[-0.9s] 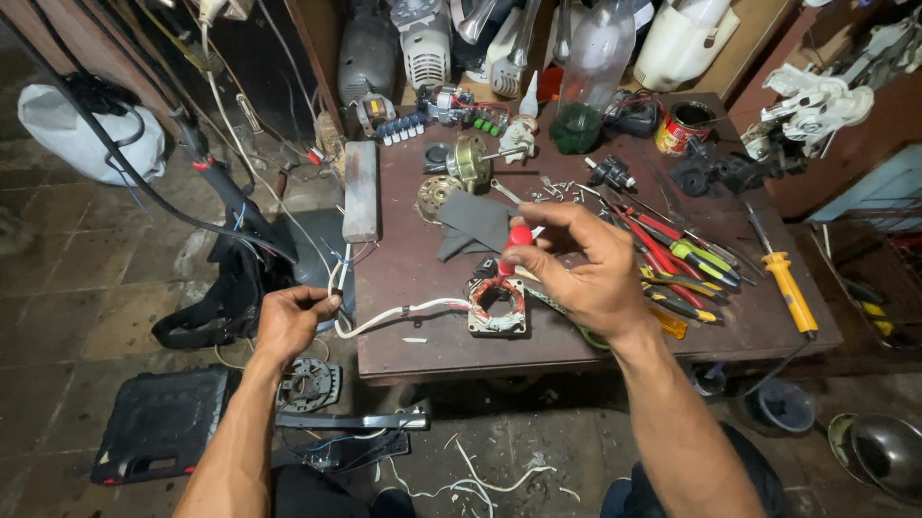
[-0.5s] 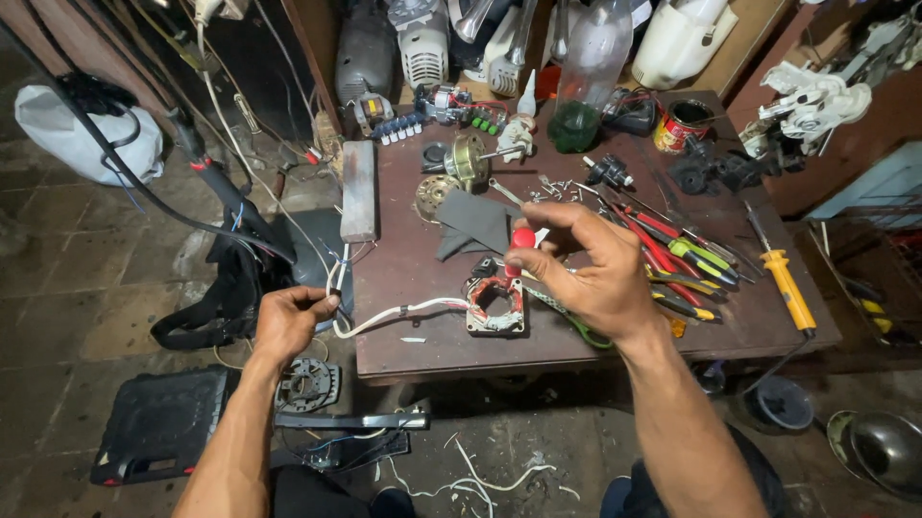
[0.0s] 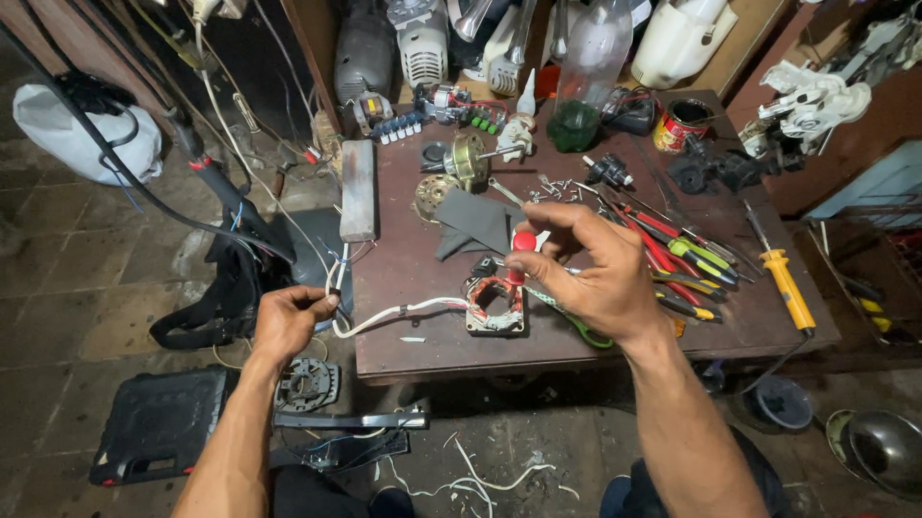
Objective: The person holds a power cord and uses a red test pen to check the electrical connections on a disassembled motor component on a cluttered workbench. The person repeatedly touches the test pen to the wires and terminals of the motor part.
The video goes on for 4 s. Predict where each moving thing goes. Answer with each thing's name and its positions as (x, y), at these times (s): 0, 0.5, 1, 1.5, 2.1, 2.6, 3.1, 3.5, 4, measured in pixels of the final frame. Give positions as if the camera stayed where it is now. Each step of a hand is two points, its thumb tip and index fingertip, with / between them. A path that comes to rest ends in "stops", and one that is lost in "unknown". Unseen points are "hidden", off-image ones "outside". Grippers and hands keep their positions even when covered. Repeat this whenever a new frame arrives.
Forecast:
red test pen: (520, 256) (509, 271) (499, 276) (496, 274) (491, 265) (494, 257) (507, 247) stops
right hand: (515, 254)/(529, 212) (494, 277)/(507, 226) (487, 282)/(499, 231) (485, 281)/(497, 233) (484, 264)/(497, 225) (488, 255)/(502, 219) (504, 243)/(520, 209) (501, 246)/(517, 209) (508, 239)/(526, 204)

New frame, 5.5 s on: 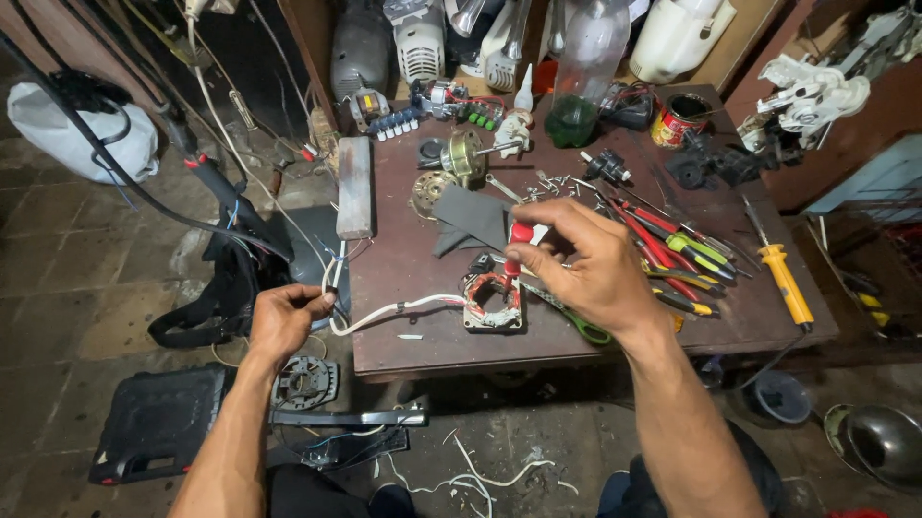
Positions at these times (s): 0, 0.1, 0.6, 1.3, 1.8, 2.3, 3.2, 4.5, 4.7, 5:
red test pen: (517, 249) (515, 250) (528, 247) (517, 262) (505, 265) (510, 255) (519, 249) (513, 245) (519, 245) (526, 248)
right hand: (513, 245)/(512, 210) (512, 252)/(512, 214) (519, 250)/(529, 210) (509, 268)/(512, 230) (499, 270)/(502, 233) (503, 259)/(508, 224) (511, 253)/(519, 218) (507, 248)/(519, 213) (514, 249)/(528, 214) (522, 244)/(533, 211)

